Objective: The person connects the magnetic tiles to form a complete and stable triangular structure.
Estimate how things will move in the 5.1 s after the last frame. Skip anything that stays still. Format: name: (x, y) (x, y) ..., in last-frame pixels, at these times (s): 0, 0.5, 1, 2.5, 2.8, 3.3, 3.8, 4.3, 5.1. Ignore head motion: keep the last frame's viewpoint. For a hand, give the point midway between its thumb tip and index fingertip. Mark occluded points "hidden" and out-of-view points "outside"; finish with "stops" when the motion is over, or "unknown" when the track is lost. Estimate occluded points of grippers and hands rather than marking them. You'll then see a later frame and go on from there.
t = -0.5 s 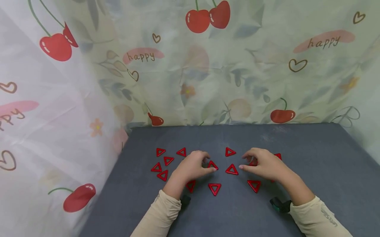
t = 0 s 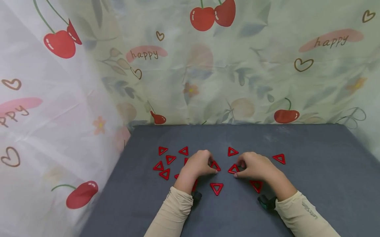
red triangular magnetic tile: (216, 167) (216, 169) (220, 170) (218, 171) (218, 171) (218, 171) (218, 171) (218, 171) (221, 172)
red triangular magnetic tile: (234, 169) (232, 170) (227, 170) (225, 169) stops
red triangular magnetic tile: (186, 161) (186, 161) (186, 161) (189, 162) (189, 162) (195, 162) (203, 162) (214, 164) (219, 168)
left hand: (214, 167) (216, 168) (219, 168) (186, 158) (187, 160) (194, 158) (202, 158) (212, 160) (218, 166)
right hand: (234, 170) (231, 170) (227, 170) (225, 168) (225, 168) (226, 167) (225, 168) (225, 167) (222, 167)

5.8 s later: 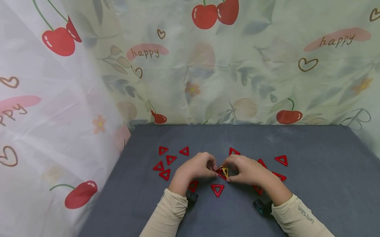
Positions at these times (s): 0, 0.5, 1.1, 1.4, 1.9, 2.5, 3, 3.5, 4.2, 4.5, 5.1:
red triangular magnetic tile: (217, 190) (218, 190) (213, 180) (216, 176) (219, 176) (222, 176) (223, 175) (224, 175) hidden hidden (222, 172)
left hand: (216, 171) (214, 183) (206, 176) (209, 173) (212, 174) (221, 168) (222, 170) (223, 170) (234, 170) (250, 181) (257, 187)
right hand: (223, 172) (228, 173) (229, 173) (228, 173) (227, 174) (227, 173) (226, 174) (226, 174) (246, 163) (264, 167) (277, 177)

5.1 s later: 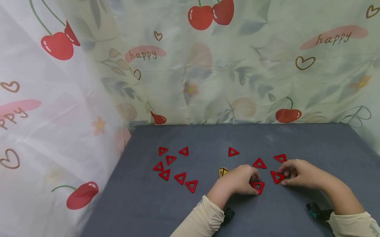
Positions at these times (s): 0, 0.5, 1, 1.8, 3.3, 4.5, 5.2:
red triangular magnetic tile: (277, 177) (274, 180) (265, 185) (261, 184) (256, 184) (255, 182) (252, 178)
red triangular magnetic tile: (281, 158) (281, 158) (281, 158) (281, 158) (281, 159) (279, 169) (268, 183)
left hand: (256, 186) (253, 186) (253, 186) (255, 182) (250, 182) (248, 180) (246, 177)
right hand: (276, 177) (273, 180) (265, 183) (260, 182) (274, 160) (276, 170) (266, 183)

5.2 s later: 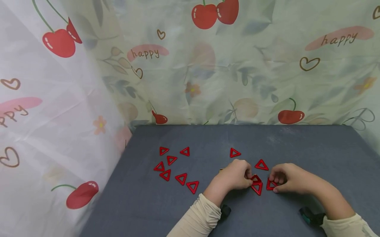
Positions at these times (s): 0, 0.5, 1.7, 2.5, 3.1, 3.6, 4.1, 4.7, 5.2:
red triangular magnetic tile: (255, 180) (255, 180) (255, 180) (256, 182) (256, 183) (258, 187) stops
red triangular magnetic tile: (271, 184) (266, 188) (263, 184) (263, 184) (263, 183) (258, 181) stops
red triangular magnetic tile: (261, 165) (261, 165) (261, 165) (261, 165) (262, 165) (266, 170) (271, 180) (271, 186) (268, 185)
left hand: (248, 179) (247, 179) (249, 179) (253, 182) (255, 183) (251, 183) stops
right hand: (268, 184) (263, 186) (259, 181) (260, 180) (263, 171) (265, 175) (271, 181) (271, 186) (268, 184)

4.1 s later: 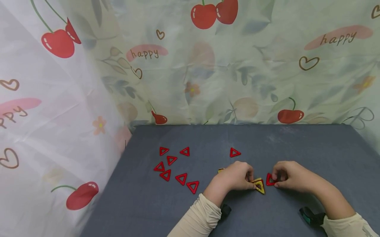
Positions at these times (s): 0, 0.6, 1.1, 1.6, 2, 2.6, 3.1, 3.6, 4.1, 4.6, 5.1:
red triangular magnetic tile: (259, 185) (260, 185) (260, 185) (260, 185) (260, 185) (259, 185) (259, 185) (258, 183) (252, 185) (246, 186) (244, 187)
red triangular magnetic tile: (259, 186) (259, 186) (259, 186) (259, 186) (260, 186) (258, 185) (258, 185) (258, 184) (253, 185) (247, 187) (245, 188)
red triangular magnetic tile: (271, 180) (271, 186) (268, 185) (265, 183) (265, 183) (263, 183) (263, 183) hidden hidden hidden hidden
red triangular magnetic tile: (235, 153) (235, 153) (235, 153) (235, 153) (235, 153) (235, 153) (235, 153) (234, 152) (231, 156) (226, 157) (223, 159)
red triangular magnetic tile: (193, 186) (193, 186) (193, 186) (193, 186) (193, 186) (193, 186) (193, 186) (194, 186) (199, 172) (207, 163) (211, 163)
left hand: (251, 183) (250, 183) (250, 183) (250, 183) (251, 183) (239, 173) (211, 172) (196, 183) (201, 172) (209, 162) (209, 162)
right hand: (271, 181) (271, 186) (268, 184) (262, 180) (262, 178) (254, 164) (241, 153) (236, 152) (232, 156) (226, 156) (223, 157)

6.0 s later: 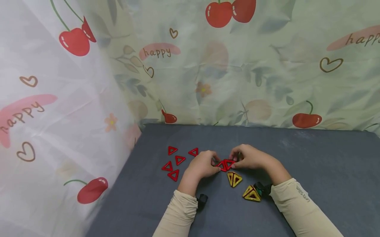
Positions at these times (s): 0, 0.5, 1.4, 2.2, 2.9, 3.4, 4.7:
red triangular magnetic tile: (194, 152) (194, 151) (199, 156) (211, 159) (215, 163) (217, 163) (218, 166)
left hand: (219, 163) (200, 150) (201, 156) (214, 159) (216, 157) (217, 158) (192, 149)
right hand: (230, 162) (229, 161) (228, 161) (228, 162) (227, 162) (223, 163) (221, 164)

